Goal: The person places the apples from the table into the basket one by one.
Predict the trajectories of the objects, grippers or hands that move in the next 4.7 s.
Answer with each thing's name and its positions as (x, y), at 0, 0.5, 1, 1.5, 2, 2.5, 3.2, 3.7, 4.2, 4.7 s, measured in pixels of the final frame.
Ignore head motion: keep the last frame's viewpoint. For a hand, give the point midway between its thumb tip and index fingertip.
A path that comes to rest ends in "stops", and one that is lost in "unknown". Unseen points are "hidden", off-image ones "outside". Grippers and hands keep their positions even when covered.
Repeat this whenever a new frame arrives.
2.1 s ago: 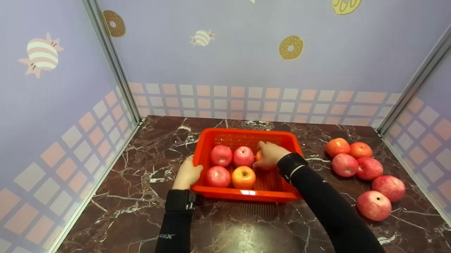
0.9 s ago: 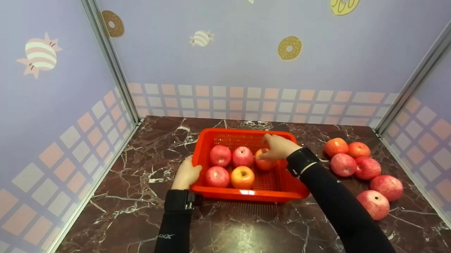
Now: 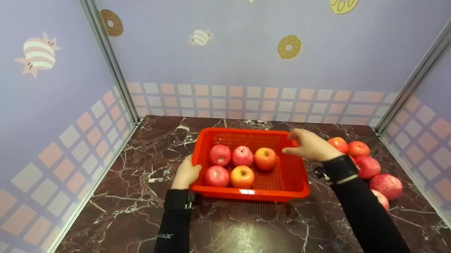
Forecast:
pinkish-red apple: (378, 202) (378, 202) (378, 202) (378, 202) (370, 204) (370, 204) (369, 204) (370, 203) (371, 200) (366, 192)
right hand: (284, 143) (317, 154) (344, 173) (360, 188) (359, 191) (355, 192) (354, 195) (355, 193) (356, 190) (351, 182)

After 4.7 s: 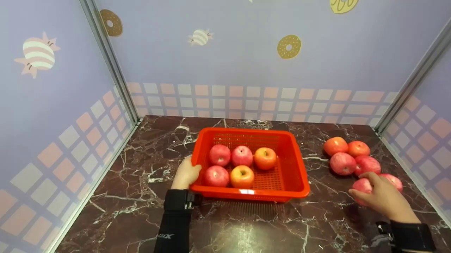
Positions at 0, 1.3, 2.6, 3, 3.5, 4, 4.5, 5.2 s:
pinkish-red apple: (366, 192) (327, 161) (269, 158) (267, 165) (265, 174) (266, 177) stops
right hand: (351, 181) (313, 153) (258, 155) (256, 164) (254, 175) (255, 179) stops

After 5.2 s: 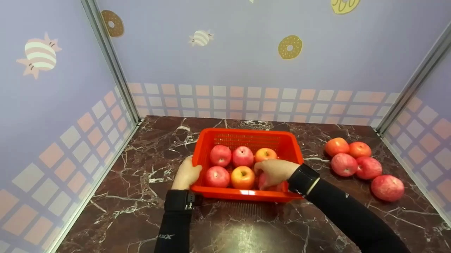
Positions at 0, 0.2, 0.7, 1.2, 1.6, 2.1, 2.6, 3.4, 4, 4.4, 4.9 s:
right hand: (257, 181) (257, 181) (258, 175) (263, 163) (277, 155) (309, 150) (347, 150) (380, 164) (375, 172) stops

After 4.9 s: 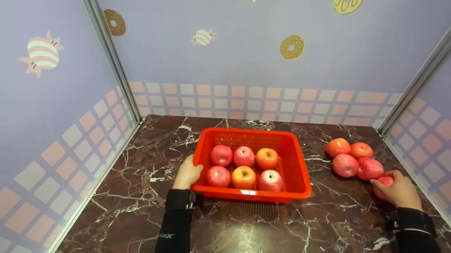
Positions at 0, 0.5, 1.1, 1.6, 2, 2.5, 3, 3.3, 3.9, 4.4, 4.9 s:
mottled red apple: (387, 188) (387, 188) (388, 182) (381, 170) (365, 162) (333, 152) (304, 145) (286, 145) (264, 153) (257, 158) (257, 160)
right hand: (376, 174) (377, 174) (378, 168) (367, 158) (354, 150) (321, 142) (292, 138) (275, 139) (252, 149) (246, 155) (245, 156)

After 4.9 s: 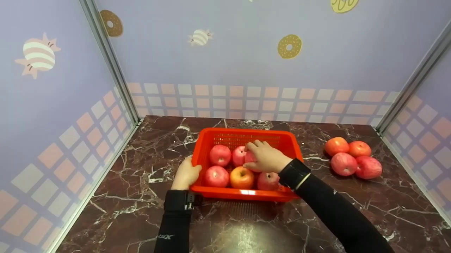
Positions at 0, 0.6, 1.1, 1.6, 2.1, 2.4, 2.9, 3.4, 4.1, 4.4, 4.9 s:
right hand: (243, 156) (247, 160) (248, 161) (249, 160) (253, 157) (258, 152) (272, 140) (292, 135) (327, 139) (337, 144) (338, 153)

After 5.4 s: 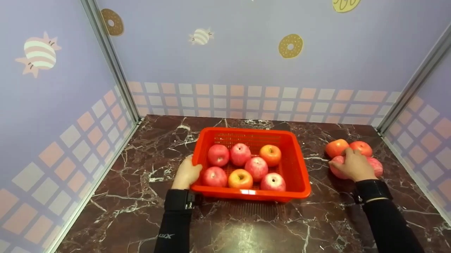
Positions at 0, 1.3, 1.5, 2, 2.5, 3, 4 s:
pinkish-red apple: (342, 167) (341, 169) (341, 169) (340, 167) (339, 160) (332, 151) (302, 137)
right hand: (334, 156) (331, 157) (330, 157) (330, 154) (329, 150) (323, 141) (292, 130)

